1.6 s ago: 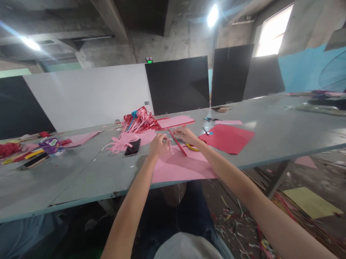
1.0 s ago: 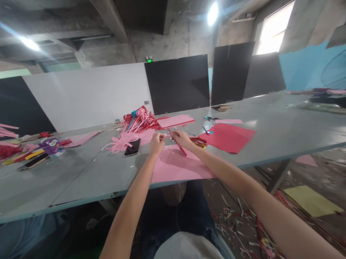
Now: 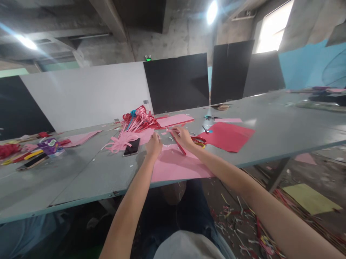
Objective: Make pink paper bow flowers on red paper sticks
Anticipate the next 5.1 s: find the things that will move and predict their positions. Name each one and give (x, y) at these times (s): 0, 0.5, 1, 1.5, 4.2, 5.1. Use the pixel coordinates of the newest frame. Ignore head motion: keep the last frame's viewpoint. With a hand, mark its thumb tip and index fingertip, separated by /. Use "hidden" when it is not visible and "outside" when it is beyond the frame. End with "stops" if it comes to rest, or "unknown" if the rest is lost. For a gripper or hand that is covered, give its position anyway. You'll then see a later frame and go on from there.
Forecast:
left hand: (158, 139)/(160, 137) (157, 136)/(161, 134) (161, 136)/(165, 132) (160, 134)/(164, 131) (160, 130)/(159, 134) (168, 137)/(162, 136)
right hand: (173, 131)/(171, 132) (172, 132)/(170, 136) (171, 132)/(169, 135) (172, 132)/(169, 133) (185, 132)/(185, 132) (173, 137)/(166, 137)

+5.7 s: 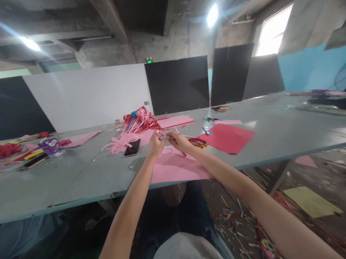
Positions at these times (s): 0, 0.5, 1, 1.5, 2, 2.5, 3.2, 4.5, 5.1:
left hand: (167, 136)/(162, 136) (166, 136)/(164, 138) (172, 137)/(164, 134) (168, 133)/(160, 134) (161, 134)/(160, 137) (168, 140)/(166, 141) stops
right hand: (169, 139)/(166, 137) (168, 134)/(168, 138) (180, 132)/(179, 137) (170, 135)/(171, 138) (168, 137)/(170, 139) (169, 133)/(173, 130) (168, 137)/(171, 130) (168, 136)/(169, 140) (167, 136)/(171, 139)

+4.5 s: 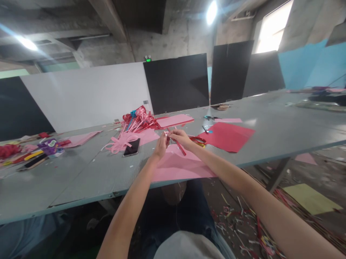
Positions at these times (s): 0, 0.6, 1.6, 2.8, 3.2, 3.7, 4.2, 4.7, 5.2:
left hand: (167, 134)/(167, 140) (168, 140)/(168, 141) (172, 135)/(170, 142) (171, 135)/(173, 138) (170, 135)/(172, 138) (170, 134)/(171, 139) (169, 135)/(170, 139) (170, 136)/(174, 142) (169, 133)/(173, 143)
right hand: (168, 135)/(169, 139) (167, 135)/(170, 139) (171, 134)/(172, 128) (173, 132)/(172, 127) (175, 128)/(175, 125) (171, 132)/(173, 131) stops

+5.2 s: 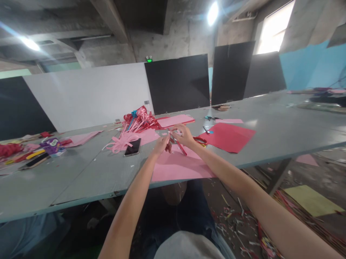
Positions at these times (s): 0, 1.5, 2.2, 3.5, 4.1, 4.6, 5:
left hand: (170, 134)/(174, 143) (168, 137)/(171, 137) (169, 138)/(170, 138) stops

